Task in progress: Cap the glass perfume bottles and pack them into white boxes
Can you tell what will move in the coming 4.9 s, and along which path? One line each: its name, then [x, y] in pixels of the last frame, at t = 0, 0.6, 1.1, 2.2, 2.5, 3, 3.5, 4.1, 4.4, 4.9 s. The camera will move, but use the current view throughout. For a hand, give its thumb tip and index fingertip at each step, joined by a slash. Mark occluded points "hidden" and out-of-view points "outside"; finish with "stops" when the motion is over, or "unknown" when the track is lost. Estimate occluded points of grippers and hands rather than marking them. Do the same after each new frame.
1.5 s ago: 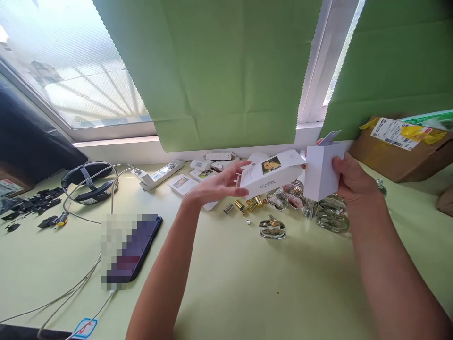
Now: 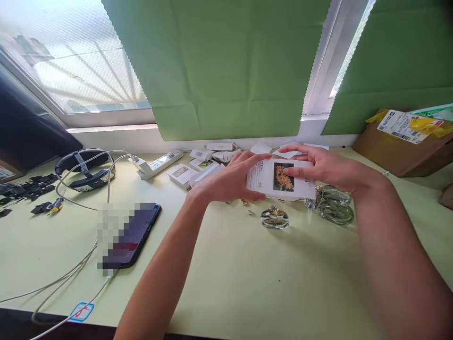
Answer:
white perfume box with flower picture: [280, 178] [284, 174] [283, 180] [292, 158] [293, 149] [296, 148] [293, 149] [294, 175] [298, 178] [282, 176]
left hand: [266, 201]/[275, 156] [255, 175]/[264, 152] [255, 182]/[268, 159] [258, 166]/[268, 144] [261, 159]/[268, 139] [262, 174]/[266, 130] [266, 174]/[265, 133] [268, 205]/[284, 155] [267, 199]/[284, 161] [266, 177]/[271, 146]
right hand: [291, 176]/[281, 152] [298, 172]/[288, 152] [299, 177]/[285, 159] [306, 144]/[301, 122] [303, 127]/[303, 118] [306, 127]/[304, 121] [303, 128]/[302, 120] [294, 155]/[286, 137] [296, 157]/[286, 138] [280, 158]/[276, 136]

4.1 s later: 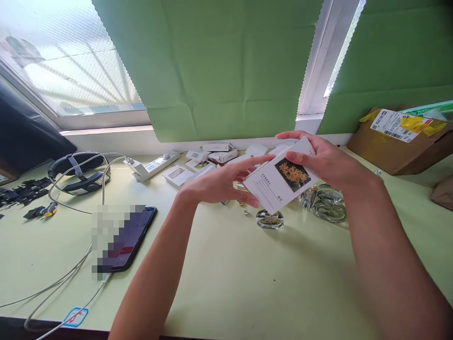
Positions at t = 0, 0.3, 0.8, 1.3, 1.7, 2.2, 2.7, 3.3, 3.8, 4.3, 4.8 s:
white perfume box with flower picture: [282, 177] [286, 180] [270, 179] [227, 205] [220, 211] [217, 217] [217, 217] [217, 217] [217, 217] [214, 212] [215, 213]
plain white cardboard box insert: [302, 176] [302, 176] [302, 176] [302, 176] [302, 176] [302, 176] [302, 176] [302, 176] [302, 176] [302, 176] [304, 151]
left hand: [261, 206]/[276, 156] [260, 201]/[277, 162] [259, 179]/[264, 147] [228, 196]/[240, 170] [217, 202]/[222, 183] [241, 204]/[246, 189] [243, 208]/[244, 200] [240, 203]/[242, 202] [237, 201]/[235, 190] [233, 200]/[240, 183] [226, 194]/[246, 182]
right hand: [286, 156]/[279, 138] [288, 158]/[279, 139] [272, 159]/[269, 137] [282, 150]/[275, 150] [285, 150]/[281, 152] [284, 154]/[279, 153] [283, 156]/[278, 155] [284, 155]/[280, 154] [299, 150]/[294, 148] [309, 157]/[318, 158] [305, 148]/[318, 141]

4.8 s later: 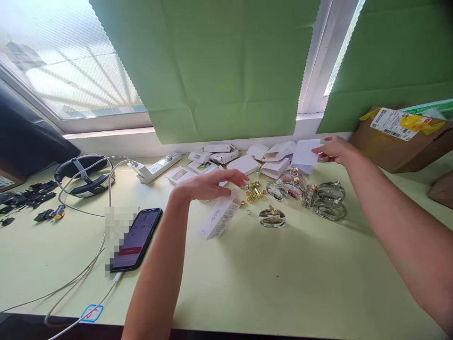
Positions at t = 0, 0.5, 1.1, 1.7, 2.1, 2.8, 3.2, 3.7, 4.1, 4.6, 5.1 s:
white perfume box with flower picture: [220, 214] [229, 219] [229, 219] [229, 219] [229, 219] [229, 219] [229, 219] [229, 219] [229, 219] [229, 219] [224, 217]
plain white cardboard box insert: [305, 155] hidden [260, 183] [264, 186] [266, 181] [271, 184] [269, 187] [266, 186] [266, 187] [265, 187] [274, 174]
left hand: [229, 195]/[248, 183] [253, 189]/[252, 153] [252, 183]/[256, 154] [255, 181]/[264, 151] [262, 186]/[263, 143] [288, 207]/[285, 147] [288, 205]/[289, 145] [286, 202]/[286, 141] unknown
right hand: [306, 148]/[319, 141] [310, 147]/[311, 121] [288, 162]/[277, 153] [284, 175]/[254, 177] [281, 160]/[253, 165] [271, 155]/[253, 166] [274, 152]/[254, 166] [268, 162]/[255, 158] unknown

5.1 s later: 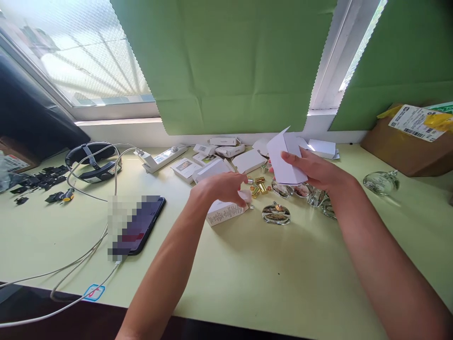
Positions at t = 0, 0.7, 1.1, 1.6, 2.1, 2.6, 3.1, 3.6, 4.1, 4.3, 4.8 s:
white perfume box with flower picture: [226, 210] [252, 184] [261, 189] [259, 186] [256, 189] [259, 185] [258, 185] [253, 199] [240, 205] [237, 202] [235, 205]
plain white cardboard box insert: [286, 159] [294, 157] [301, 134] [303, 133] [277, 140] [278, 131] [267, 134] [248, 170] [231, 185] stops
left hand: [247, 206]/[248, 184] [242, 172]/[244, 170] [256, 180]/[264, 160] [261, 182]/[263, 166] [259, 179]/[255, 167] [255, 172]/[257, 154] [256, 170]/[264, 153] [239, 190]/[240, 171] [226, 200]/[225, 184] [224, 200]/[225, 185] [216, 199]/[224, 185]
right hand: [280, 155]/[273, 149] [309, 163]/[273, 157] [301, 119]/[283, 121] [279, 129]/[298, 99] [288, 124]/[279, 106] [287, 144]/[286, 126] [275, 154]/[274, 135] [266, 181]/[254, 169] [245, 200]/[252, 196] [242, 189]/[249, 187] [240, 181]/[248, 182]

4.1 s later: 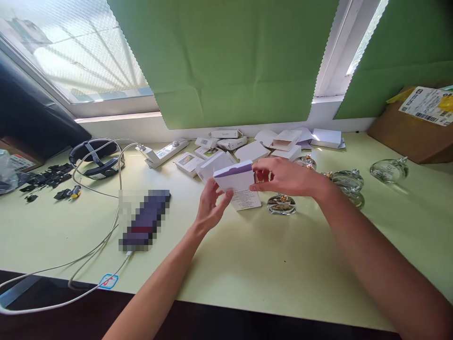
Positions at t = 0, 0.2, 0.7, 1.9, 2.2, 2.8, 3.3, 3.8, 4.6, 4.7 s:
white perfume box with flower picture: [244, 195] [242, 192] [240, 195] [235, 199] [235, 201] [235, 202] [237, 202] [237, 200] stops
plain white cardboard box insert: [235, 177] [235, 174] [239, 175] [233, 181] [232, 182] [233, 186] [235, 186] [235, 185] [232, 180] [232, 180]
left hand: [230, 192]/[229, 176] [228, 191]/[228, 177] [220, 190]/[227, 176] [214, 180]/[226, 175] [217, 181]/[225, 177] [222, 184]/[225, 174] [226, 186]/[227, 174] stops
right hand: [249, 191]/[256, 186] [247, 179]/[253, 177] [244, 171]/[252, 173] [242, 177]/[244, 180] [240, 179]/[241, 184] [237, 185]/[241, 188] [245, 188]/[248, 191] [248, 188]/[250, 191] [242, 175]/[241, 176] [242, 178]/[240, 176]

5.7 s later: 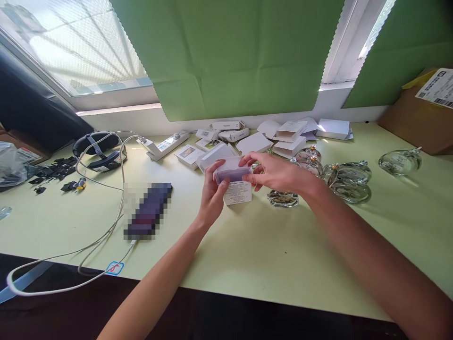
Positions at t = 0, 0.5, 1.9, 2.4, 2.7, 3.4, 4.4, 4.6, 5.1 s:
white perfume box with flower picture: [237, 191] [241, 188] [222, 208] [228, 212] stops
plain white cardboard box insert: [233, 174] [235, 168] [260, 152] [251, 164] [246, 164] [247, 155] [237, 159] [238, 159] [249, 155]
left hand: [229, 180]/[223, 164] [239, 184]/[224, 162] [221, 180]/[227, 177] [241, 195]/[228, 159] [238, 190]/[232, 164] [234, 185]/[228, 159] [230, 177]/[231, 167] [229, 177]/[231, 169] [232, 189]/[229, 186]
right hand: [244, 178]/[239, 169] [245, 165]/[243, 166] [279, 131]/[276, 135] [265, 140]/[268, 144] [258, 137]/[260, 150] [251, 146]/[252, 142] [242, 170]/[235, 156] [244, 170]/[232, 152] [251, 161]/[243, 151]

